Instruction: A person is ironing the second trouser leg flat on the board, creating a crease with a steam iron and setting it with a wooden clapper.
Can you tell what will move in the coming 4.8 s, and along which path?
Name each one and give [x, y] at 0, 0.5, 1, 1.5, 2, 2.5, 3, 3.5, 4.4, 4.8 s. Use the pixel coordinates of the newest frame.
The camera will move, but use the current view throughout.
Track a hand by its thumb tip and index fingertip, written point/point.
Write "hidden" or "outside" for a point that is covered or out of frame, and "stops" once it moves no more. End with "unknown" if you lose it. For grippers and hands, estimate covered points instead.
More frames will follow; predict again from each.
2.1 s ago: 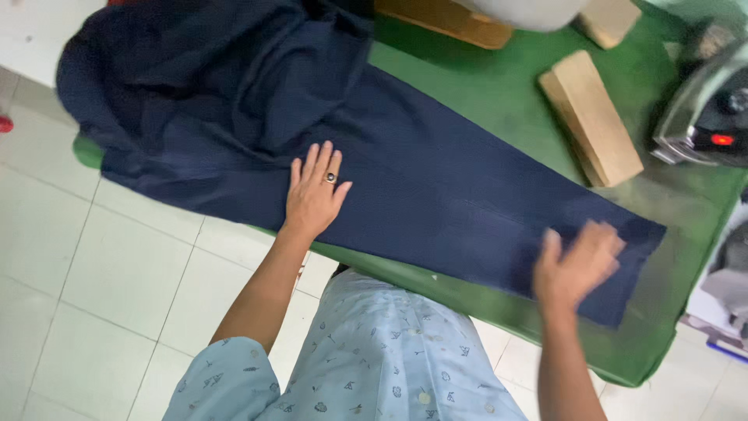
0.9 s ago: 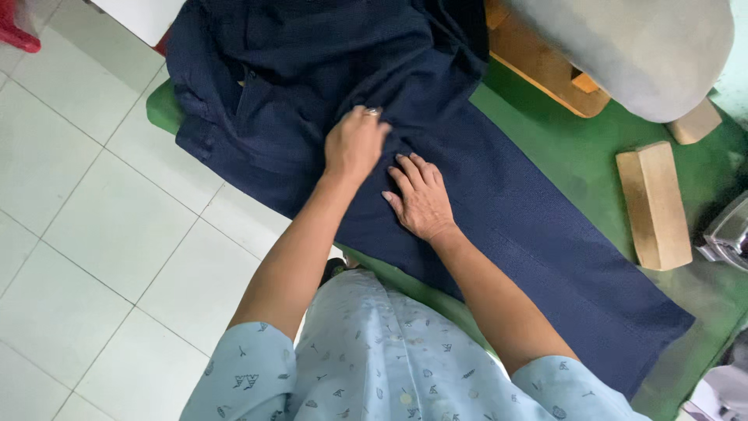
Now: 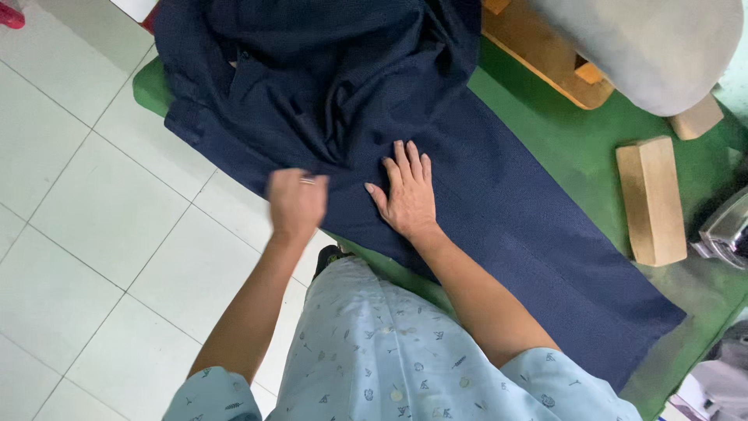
navy blue trousers: [392, 134] [405, 135] [439, 147] [534, 188] [516, 201] [559, 204] [551, 213] [571, 215] [619, 236] [685, 244]
left hand: [326, 180]/[314, 189] [372, 189]/[370, 185] [426, 206]/[437, 177] [446, 229]/[457, 198] [427, 223]/[437, 184] [460, 236]/[467, 195] [472, 252]/[487, 220] [517, 270]/[537, 243] [536, 270]/[550, 254] [546, 278]/[558, 255]
right hand: [367, 190]/[385, 163] [385, 188]/[390, 165] [424, 217]/[453, 187] [585, 312]/[631, 321] [655, 343]/[648, 358] [699, 343]/[698, 359] [678, 354]/[670, 379] [517, 270]/[543, 247] [577, 305]/[613, 291] [636, 267]/[695, 266]

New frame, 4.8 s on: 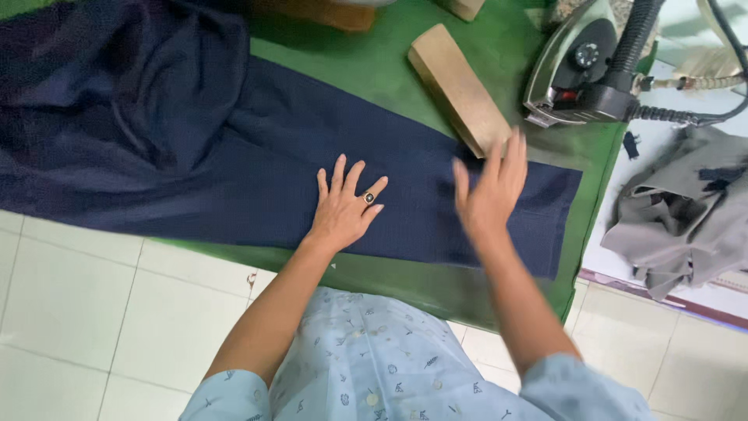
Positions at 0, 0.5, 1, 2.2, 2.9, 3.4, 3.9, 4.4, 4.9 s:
navy blue trousers: [228, 140] [228, 140] [228, 140] [228, 140] [228, 140] [228, 140] [300, 118] stops
wooden clapper block: [460, 90] [383, 157] [404, 159] stops
steam iron: [584, 68] [584, 68] [612, 61] [379, 222] [356, 187] [319, 183] [324, 193] [375, 233] [393, 230]
left hand: [381, 212]/[385, 185] [317, 187]/[310, 169] [392, 242]/[397, 212] [291, 213]/[272, 177] [253, 247]/[233, 216] [130, 166]/[92, 176] [100, 130]/[85, 142] [94, 126]/[59, 117] [303, 204]/[292, 159]
right hand: [450, 167]/[496, 143] [387, 185]/[398, 146] outside [333, 211]/[370, 213] [312, 162]/[348, 178] [264, 173]/[303, 171] [265, 185]/[307, 183] [329, 240]/[365, 236] [363, 219]/[391, 220]

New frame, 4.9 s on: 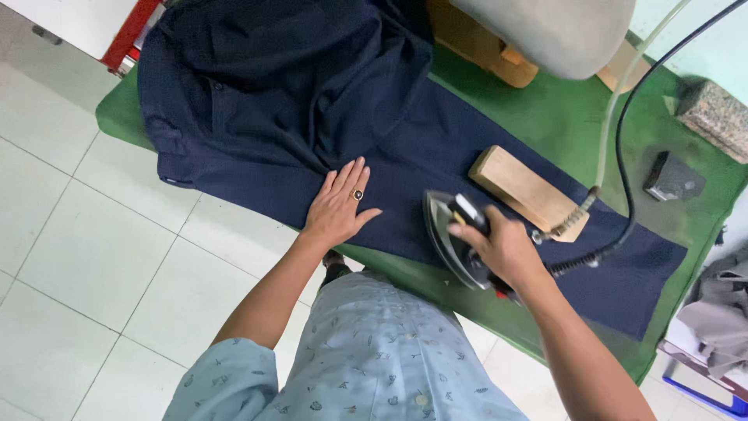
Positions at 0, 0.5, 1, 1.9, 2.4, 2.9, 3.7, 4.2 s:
steam iron: [471, 242] [433, 188] [419, 182] [412, 248] [494, 277] [488, 266] [459, 245] [444, 192]
left hand: [380, 219]/[368, 175] [374, 223]/[363, 186] [357, 232]/[335, 195] [323, 215]/[320, 197] [452, 236]/[464, 201] [391, 224]/[390, 184] [384, 222]/[384, 188] [363, 216]/[348, 178]
right hand: [450, 236]/[476, 235] [403, 169]/[433, 174] [382, 187]/[408, 177] [372, 266]/[396, 253] [461, 301]/[484, 288] [455, 283]/[480, 276] [431, 225]/[460, 240] [424, 170]/[450, 184]

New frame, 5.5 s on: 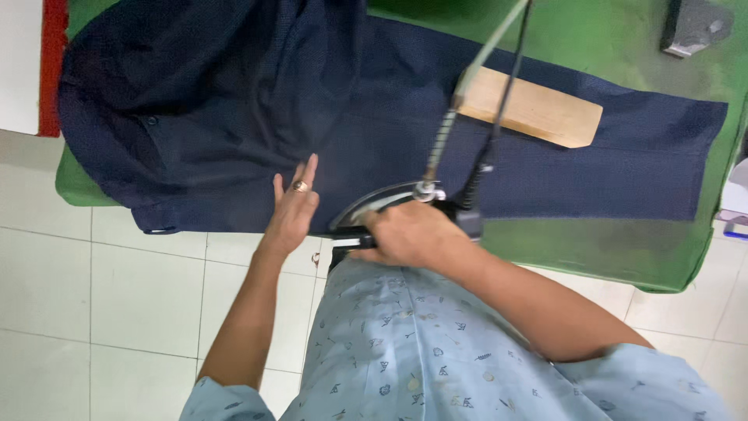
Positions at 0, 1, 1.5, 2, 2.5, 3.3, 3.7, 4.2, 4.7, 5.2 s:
wooden clapper block: [528, 106] [403, 93] [309, 207] [326, 206] [455, 209] [427, 204] [387, 202] [409, 194] [512, 127] [540, 143]
steam iron: [401, 222] [452, 195] [480, 199] [491, 221] [607, 220] [603, 194] [477, 123] [579, 150] [623, 199] [592, 214]
left hand: [314, 196]/[314, 161] [406, 135]/[413, 96] [323, 246]/[327, 216] [331, 243]/[339, 211] [438, 245]/[452, 214] [426, 243]/[442, 212] [394, 241]/[405, 209] [401, 233]/[412, 199] [494, 168]/[499, 136] [516, 186]/[525, 154]
right hand: [360, 259]/[377, 234] [433, 220]/[438, 205] [458, 227]/[464, 212] [442, 245]/[470, 230] [582, 253]/[587, 232] [563, 209]/[592, 196] [428, 117]/[465, 117] [561, 162]/[570, 141] [597, 225]/[593, 204] [542, 247]/[566, 226]

